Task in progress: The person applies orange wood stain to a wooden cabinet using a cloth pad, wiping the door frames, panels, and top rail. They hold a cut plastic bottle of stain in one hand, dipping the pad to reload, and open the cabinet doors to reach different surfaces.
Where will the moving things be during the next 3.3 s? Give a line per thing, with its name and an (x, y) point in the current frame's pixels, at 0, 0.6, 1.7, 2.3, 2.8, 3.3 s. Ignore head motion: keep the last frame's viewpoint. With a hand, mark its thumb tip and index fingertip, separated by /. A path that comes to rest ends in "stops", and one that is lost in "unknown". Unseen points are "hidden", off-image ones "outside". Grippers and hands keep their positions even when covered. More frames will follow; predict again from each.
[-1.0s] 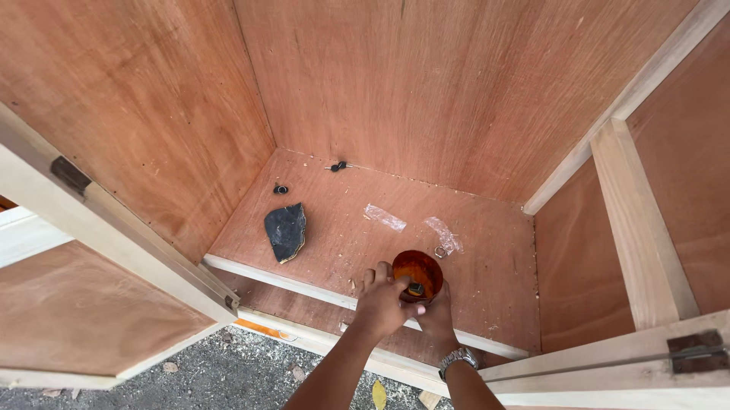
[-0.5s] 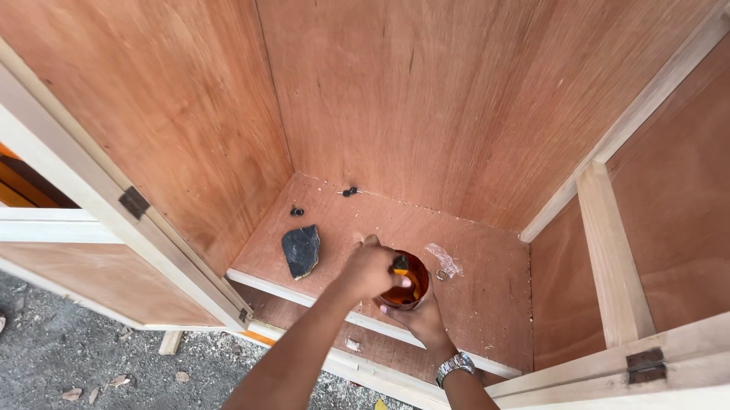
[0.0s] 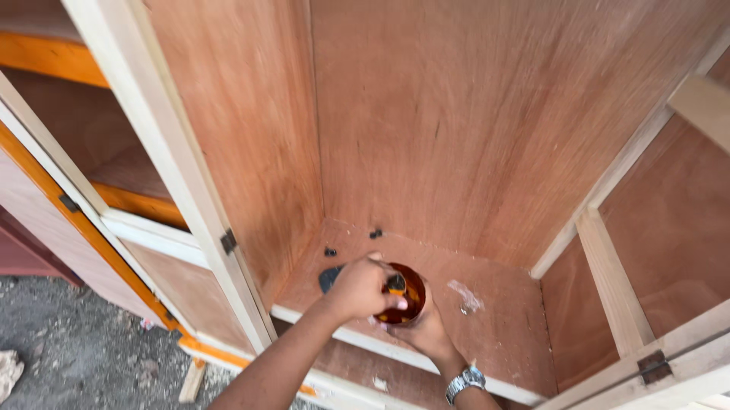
cut plastic bottle of orange stain: (401, 296) (370, 228) outside outside outside outside
cloth-wrapped brush with black and orange handle: (396, 289) (326, 204) outside outside outside outside
left hand: (403, 308)/(392, 290) (325, 219)/(319, 198) outside outside outside unknown
right hand: (385, 326)/(404, 275) (360, 250)/(381, 195) outside outside outside outside

